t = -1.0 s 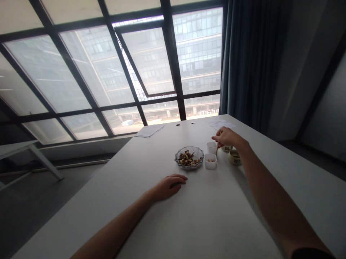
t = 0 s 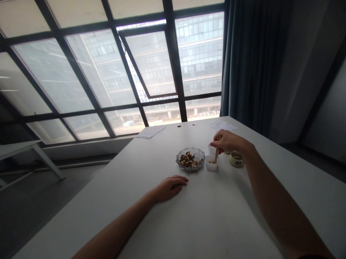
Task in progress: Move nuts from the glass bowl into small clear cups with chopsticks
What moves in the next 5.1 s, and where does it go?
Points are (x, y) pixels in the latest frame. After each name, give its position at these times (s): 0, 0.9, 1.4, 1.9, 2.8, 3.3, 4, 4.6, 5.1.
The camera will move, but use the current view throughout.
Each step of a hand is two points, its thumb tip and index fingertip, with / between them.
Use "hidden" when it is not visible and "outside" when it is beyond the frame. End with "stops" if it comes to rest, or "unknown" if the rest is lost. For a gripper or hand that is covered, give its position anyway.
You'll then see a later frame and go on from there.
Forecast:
wooden chopsticks: (218, 149) (222, 147) (222, 145) (209, 143) (221, 140) (208, 143) (208, 144) (218, 141) (205, 148)
small clear plastic cup: (212, 164) (217, 162) (221, 161) stops
right hand: (208, 145)/(213, 147) (214, 143)/(220, 146) (214, 140)/(220, 145) (202, 135)/(207, 142) (212, 132)/(218, 139) (202, 138)/(206, 144) (201, 138)/(206, 145) (208, 133)/(215, 140) (197, 143)/(203, 149)

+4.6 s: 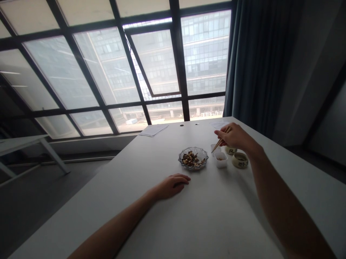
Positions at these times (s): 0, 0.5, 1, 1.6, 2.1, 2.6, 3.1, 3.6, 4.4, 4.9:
wooden chopsticks: (221, 141) (207, 148) (209, 145) (223, 137) (209, 147) (206, 149) (224, 135) (212, 142) (206, 148) (235, 134)
right hand: (210, 133)/(217, 140) (199, 142)/(205, 148) (201, 137)/(207, 144) (218, 129)/(221, 134) (202, 140)/(207, 145) (199, 141)/(205, 149) (218, 125)/(222, 132) (206, 134)/(210, 140) (199, 140)/(205, 147) (230, 125)/(232, 130)

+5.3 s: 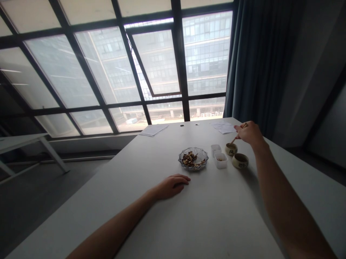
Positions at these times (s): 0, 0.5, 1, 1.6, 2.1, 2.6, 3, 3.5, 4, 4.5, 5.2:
wooden chopsticks: (238, 134) (212, 142) (208, 148) (208, 149) (220, 137) (224, 137) (211, 142) (208, 147) (208, 148) (209, 147) (224, 137)
right hand: (233, 127)/(235, 131) (207, 133)/(211, 139) (200, 142)/(204, 149) (201, 140)/(206, 149) (216, 126)/(219, 134) (220, 129)/(222, 135) (206, 136)/(210, 141) (202, 142)/(207, 148) (202, 140)/(206, 147) (203, 139)/(207, 147) (222, 125)/(223, 134)

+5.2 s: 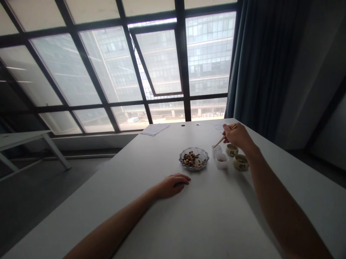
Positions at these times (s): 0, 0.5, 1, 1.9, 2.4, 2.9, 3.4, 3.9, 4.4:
wooden chopsticks: (223, 137) (215, 140) (207, 147) (209, 146) (209, 147) (209, 147) (226, 135) (224, 136) (208, 147)
right hand: (221, 125)/(223, 135) (210, 133)/(213, 139) (203, 141)/(206, 148) (203, 140)/(208, 146) (205, 137)/(209, 145) (205, 137)/(208, 146) (223, 124)/(225, 133) (221, 126)/(223, 133) (204, 140)/(207, 147)

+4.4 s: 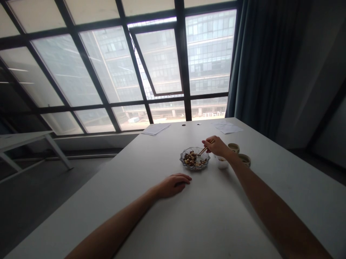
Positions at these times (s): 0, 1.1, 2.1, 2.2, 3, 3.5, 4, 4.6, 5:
wooden chopsticks: (205, 148) (217, 139) (207, 149) (207, 148) (206, 147) (205, 147) (206, 147) (207, 148) (210, 143)
right hand: (202, 141)/(205, 148) (212, 129)/(215, 137) (200, 139)/(206, 148) (201, 139)/(206, 147) unknown

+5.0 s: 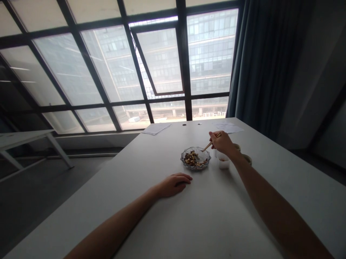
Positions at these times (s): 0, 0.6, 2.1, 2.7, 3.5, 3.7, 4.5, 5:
wooden chopsticks: (211, 142) (219, 138) (221, 138) (206, 147) (221, 138) (221, 138) (205, 148) (212, 140)
right hand: (209, 133)/(211, 142) (215, 129)/(218, 137) (214, 129)/(217, 137) (202, 139)/(205, 147) (218, 127)/(219, 136) (216, 128)/(218, 137) (201, 143)/(204, 149) (208, 134)/(211, 141)

